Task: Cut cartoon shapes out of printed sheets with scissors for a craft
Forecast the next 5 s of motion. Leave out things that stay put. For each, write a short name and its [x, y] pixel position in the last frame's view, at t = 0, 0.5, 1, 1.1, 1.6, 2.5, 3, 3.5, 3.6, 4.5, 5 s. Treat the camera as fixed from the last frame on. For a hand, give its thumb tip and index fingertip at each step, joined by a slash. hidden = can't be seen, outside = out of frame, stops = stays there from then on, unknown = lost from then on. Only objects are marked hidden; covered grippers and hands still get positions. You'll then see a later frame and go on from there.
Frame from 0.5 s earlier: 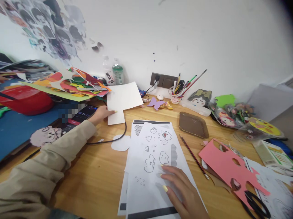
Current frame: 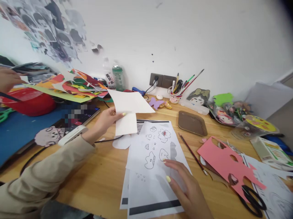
white L-shaped card sheet: [129, 106] [162, 124] [165, 122] [167, 122] [166, 124] [170, 126] [177, 131] [115, 93] [116, 88] [115, 80] [113, 77]
small sheet with cartoon doodles: [153, 147] [153, 147] [153, 147] [153, 147] [153, 147] [153, 147] [153, 147] [153, 147] [153, 150] [167, 157] [164, 149]
left hand: [126, 113]/[124, 110] [163, 122]/[160, 118] [166, 122]/[163, 119] [168, 123]/[165, 120] [165, 121]/[162, 113] [166, 122]/[165, 115] [132, 122]/[136, 117] [89, 123]/[85, 125] [93, 117]/[90, 117] [97, 114]/[97, 111] [95, 113]/[94, 110]
right hand: [170, 178]/[165, 166] [165, 129]/[166, 124] [176, 129]/[177, 130] [175, 129]/[175, 131] [188, 130]/[186, 125] [180, 140]/[177, 140] [216, 180]/[212, 174] [179, 171]/[177, 160] [163, 179]/[162, 159] [201, 157]/[194, 158] [172, 134]/[166, 131]

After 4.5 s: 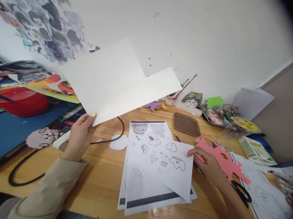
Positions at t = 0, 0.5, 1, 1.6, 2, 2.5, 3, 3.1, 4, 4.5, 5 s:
white L-shaped card sheet: [114, 82] [112, 79] [112, 78] [113, 81] [111, 80] [110, 80] [110, 78] [109, 78] [110, 82] [109, 79] [105, 75]
small sheet with cartoon doodles: [164, 156] [160, 149] [162, 149] [162, 149] [162, 149] [162, 149] [160, 147] [160, 147] [162, 149] stops
white cloud-shaped paper cutouts: [119, 142] [119, 142] [117, 140] [111, 152] [105, 155] [104, 154] [109, 155] [109, 155] [108, 152] [123, 137] [110, 153]
left hand: [95, 115]/[95, 112] [93, 114]/[92, 111] [95, 113]/[93, 111] [93, 113]/[92, 110] [92, 114]/[91, 111] [92, 114]/[90, 111] [90, 114]/[89, 110] [91, 114]/[89, 111] [90, 114]/[90, 111] [88, 113]/[87, 111] [86, 113]/[85, 110]
right hand: [194, 155]/[189, 157] [168, 135]/[162, 131] [120, 147]/[122, 141] [108, 173]/[114, 148] [102, 169]/[111, 146] [97, 171]/[105, 150] [157, 166]/[157, 147] [156, 165]/[156, 148] [116, 157]/[111, 149] [131, 138]/[130, 140] [117, 158]/[117, 148]

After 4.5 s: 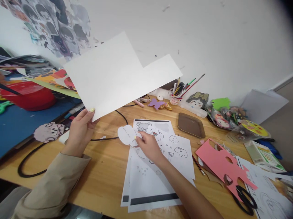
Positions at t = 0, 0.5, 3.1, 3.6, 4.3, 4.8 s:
white L-shaped card sheet: [115, 76] [112, 72] [113, 76] [112, 77] [117, 81] [134, 114]
small sheet with cartoon doodles: [167, 150] [167, 150] hidden [163, 137] [169, 140] [169, 140]
white cloud-shaped paper cutouts: [127, 135] [114, 150] stops
small white cartoon cutout: [201, 161] [201, 161] [201, 161] [201, 161] [201, 162] [209, 138]
left hand: [94, 110]/[93, 107] [92, 110]/[91, 107] [93, 111]/[93, 107] [95, 110]/[93, 107] [98, 112]/[97, 109] [106, 124]/[105, 121]
right hand: [135, 137]/[134, 138] [121, 156]/[121, 146] unknown

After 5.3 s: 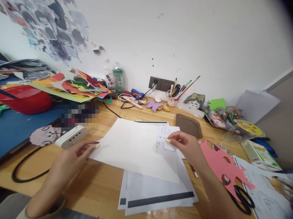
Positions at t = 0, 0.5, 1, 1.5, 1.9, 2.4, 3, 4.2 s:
small white cartoon cutout: [170, 145] [169, 172] stops
left hand: [97, 146]/[96, 144] [167, 206]/[166, 183] [168, 208]/[169, 185] [168, 206]/[169, 181] [166, 203]/[169, 180] stops
right hand: [169, 140]/[170, 141] [168, 166]/[167, 168] [180, 187]/[171, 176] [182, 193]/[171, 181] [181, 192]/[170, 180] [182, 193]/[171, 181] [181, 193]/[171, 181] [181, 192]/[171, 178]

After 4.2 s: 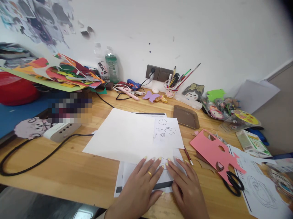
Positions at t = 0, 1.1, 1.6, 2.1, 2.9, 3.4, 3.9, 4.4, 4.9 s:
small white cartoon cutout: [164, 162] [171, 163] [171, 162] [170, 161] [166, 172] [171, 163] [170, 163] stops
right hand: [177, 179]/[167, 166] [177, 176]/[172, 161] [177, 176]/[172, 161] [177, 175]/[172, 161] [172, 178]/[166, 174] [176, 165]/[175, 158] [176, 169]/[175, 160] [181, 180]/[171, 167] [182, 182]/[172, 168]

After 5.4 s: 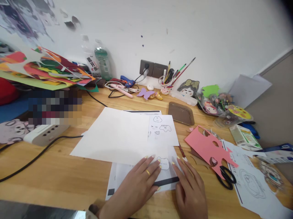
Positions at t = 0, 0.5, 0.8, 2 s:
right hand: [181, 180]/[173, 166] [179, 178]/[166, 167] stops

